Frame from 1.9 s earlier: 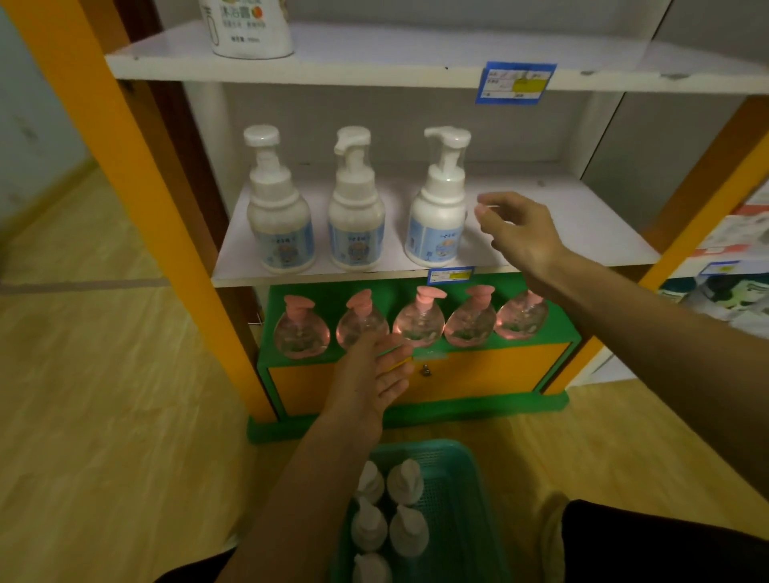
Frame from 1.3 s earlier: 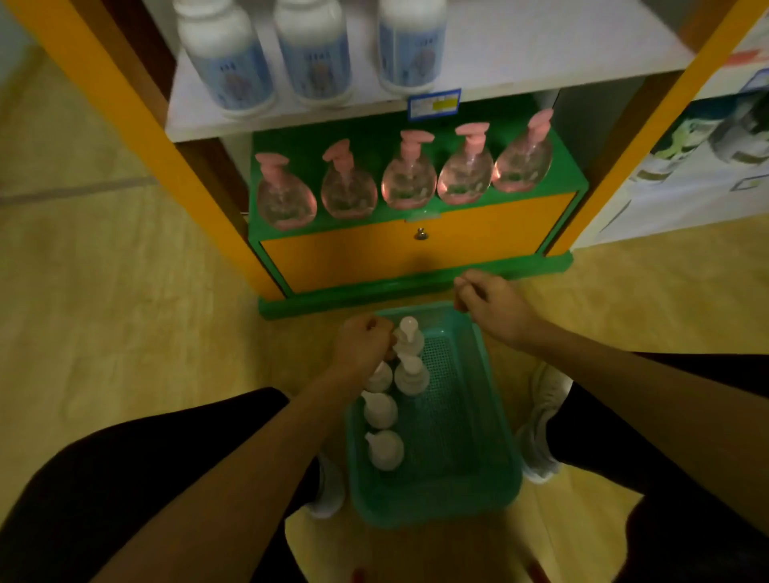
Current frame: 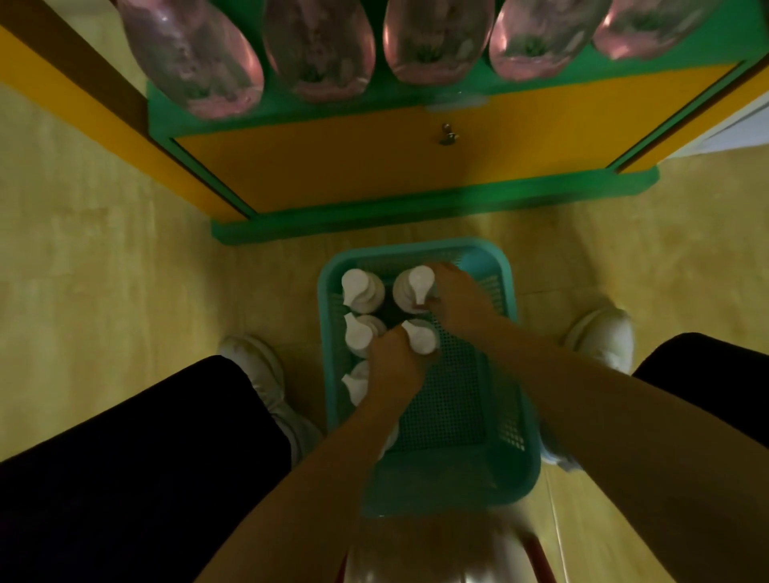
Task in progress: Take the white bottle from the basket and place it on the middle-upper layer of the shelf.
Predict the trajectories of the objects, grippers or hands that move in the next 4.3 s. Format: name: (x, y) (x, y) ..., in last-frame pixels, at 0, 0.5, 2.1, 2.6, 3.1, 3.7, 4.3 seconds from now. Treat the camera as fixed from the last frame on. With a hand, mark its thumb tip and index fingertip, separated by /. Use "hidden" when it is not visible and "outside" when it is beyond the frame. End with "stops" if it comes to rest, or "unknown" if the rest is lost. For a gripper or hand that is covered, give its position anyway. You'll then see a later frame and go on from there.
white pump bottle with blue label: (413, 290) (496, 267) hidden hidden outside outside outside
white pump bottle with blue label: (419, 338) (438, 332) hidden hidden hidden outside hidden
left hand: (435, 344)/(414, 335) (437, 312)/(420, 310) unknown
right hand: (414, 297)/(423, 276) (502, 252)/(516, 242) unknown

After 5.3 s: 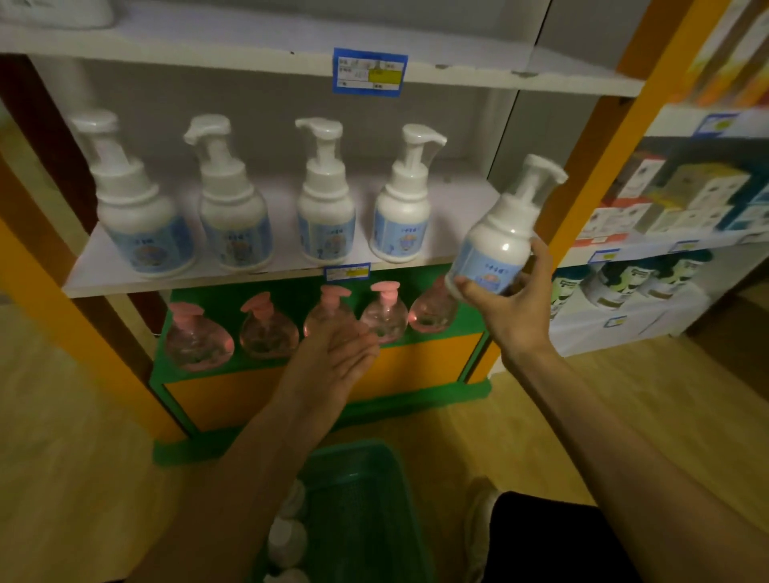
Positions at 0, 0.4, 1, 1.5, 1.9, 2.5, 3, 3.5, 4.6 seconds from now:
white pump bottle with blue label: (499, 243) (470, 208) (467, 203) stops
white pump bottle with fruit print: (287, 579) (287, 579) (287, 579) (287, 579) (287, 579) (287, 579) (313, 579) (344, 431) (358, 417)
white pump bottle with fruit print: outside outside outside outside outside outside outside (335, 552) (266, 452)
left hand: (350, 320)/(367, 320) (354, 331)/(374, 329) (349, 339)/(368, 339) (309, 409)/(318, 412) outside outside outside (310, 505)/(304, 493) (245, 363)/(268, 397)
right hand: (457, 279)/(514, 237) (448, 246)/(482, 195) (449, 247)/(489, 208) (413, 337)/(421, 313) (348, 533)/(347, 508) outside/(284, 569) outside/(309, 573) (352, 402)/(338, 380) (334, 348)/(326, 381)

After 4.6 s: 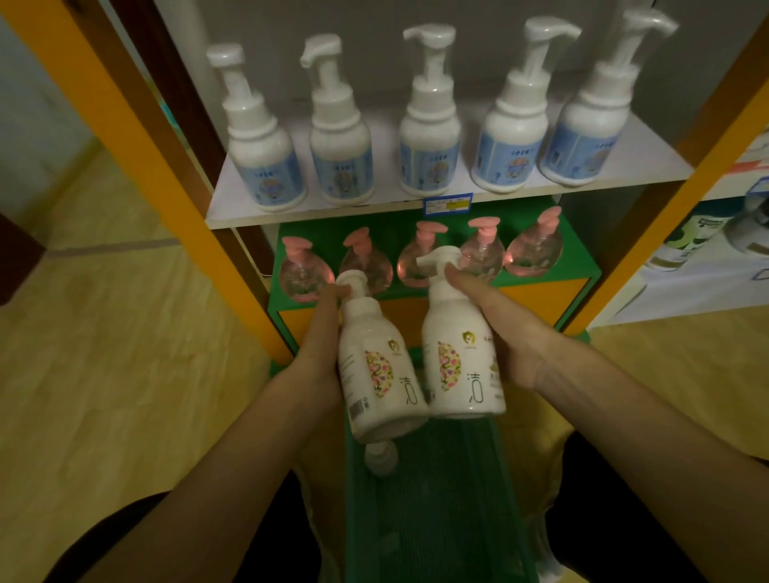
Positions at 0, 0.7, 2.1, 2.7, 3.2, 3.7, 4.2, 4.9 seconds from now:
white pump bottle with fruit print: (459, 345) (459, 337) outside outside stops
white pump bottle with fruit print: (376, 367) (377, 351) hidden hidden (202, 170) (256, 147) outside outside
left hand: (355, 287)/(375, 319) (367, 270)/(385, 290) unknown
right hand: (442, 272)/(429, 308) (430, 266)/(433, 289) outside outside (219, 207)/(233, 218) (251, 265)/(267, 182) outside outside

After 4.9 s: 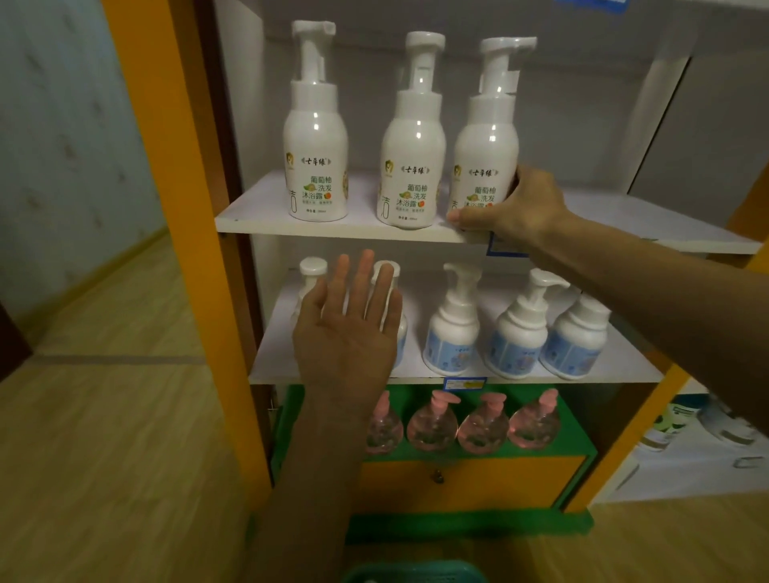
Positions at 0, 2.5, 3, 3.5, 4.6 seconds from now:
white pump bottle with fruit print: outside outside outside outside (564, 318)
white pump bottle with fruit print: outside outside outside outside (518, 347)
left hand: (330, 283)/(354, 255) outside outside outside (482, 296)/(516, 319)
right hand: (440, 215)/(472, 196) outside/(380, 578) outside (451, 578)/(446, 534) (576, 262)/(523, 286)

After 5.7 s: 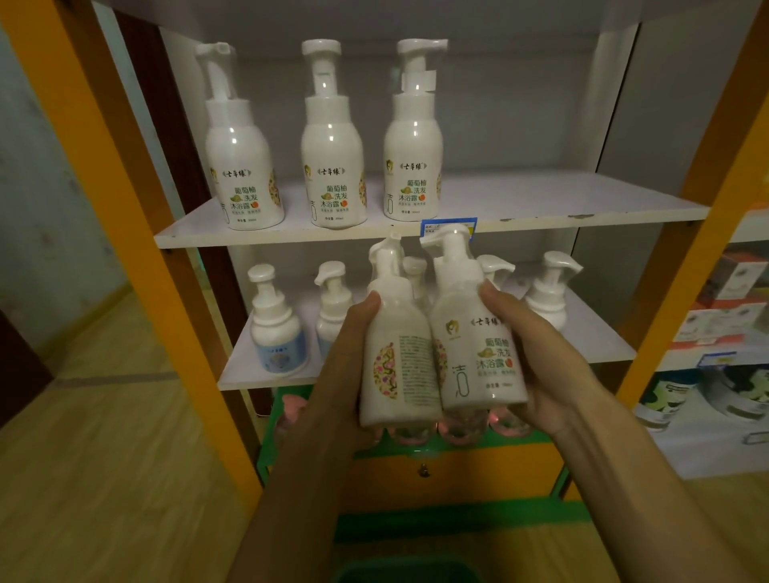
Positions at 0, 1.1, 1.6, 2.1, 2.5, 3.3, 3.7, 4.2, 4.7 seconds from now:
white pump bottle with fruit print: (472, 333) (529, 157) (506, 147) stops
white pump bottle with fruit print: (398, 346) (397, 319) (399, 313) (417, 311) (437, 299) (609, 197) (604, 156) (605, 141) (596, 144)
left hand: (379, 301)/(412, 317) (371, 260)/(407, 280) (370, 260)/(402, 284) (408, 260)/(415, 267) (388, 254)/(436, 253) (453, 276)/(475, 253) (463, 265)/(502, 247) (488, 276)/(497, 265) (495, 290)/(516, 269)
right hand: (486, 297)/(460, 303) (532, 132)/(531, 139) (504, 130)/(511, 124) (402, 335)/(424, 288) (400, 354)/(443, 279) (562, 233)/(630, 198) (573, 189)/(630, 148) (583, 162)/(620, 135) (579, 174)/(599, 156)

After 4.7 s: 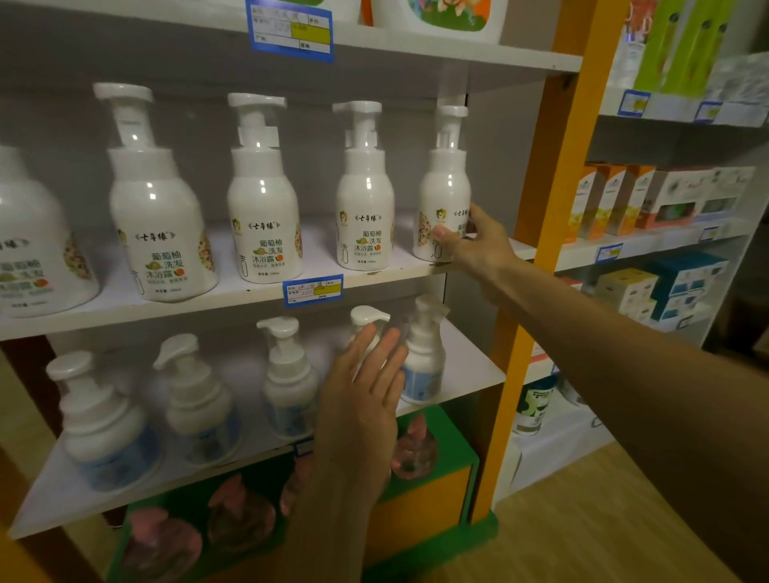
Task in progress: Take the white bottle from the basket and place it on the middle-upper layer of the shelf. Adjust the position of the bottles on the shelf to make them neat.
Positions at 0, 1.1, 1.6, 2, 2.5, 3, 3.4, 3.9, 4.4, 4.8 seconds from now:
white pump bottle with fruit print: (263, 207) (263, 207) (263, 207) (263, 207) (263, 207) (263, 207) (263, 207) (271, 208) (282, 206) (282, 206)
white pump bottle with fruit print: (30, 226) (30, 226) (19, 221) (12, 220) outside stops
left hand: (367, 353)/(386, 325) outside (4, 358)/outside (6, 350)/outside (77, 329)/(74, 281) (151, 313)/(146, 271) (216, 286)/(206, 242) (258, 291)/(268, 248) (251, 279)/(244, 243) (365, 265)/(363, 245)
right hand: (433, 226)/(448, 209) (79, 300)/(82, 247) (21, 365)/(28, 287) (66, 347)/(34, 280) (158, 305)/(164, 259) (168, 318)/(181, 270) (276, 257)/(291, 203) (289, 283)/(294, 253) (304, 283)/(315, 251) (380, 285)/(390, 234)

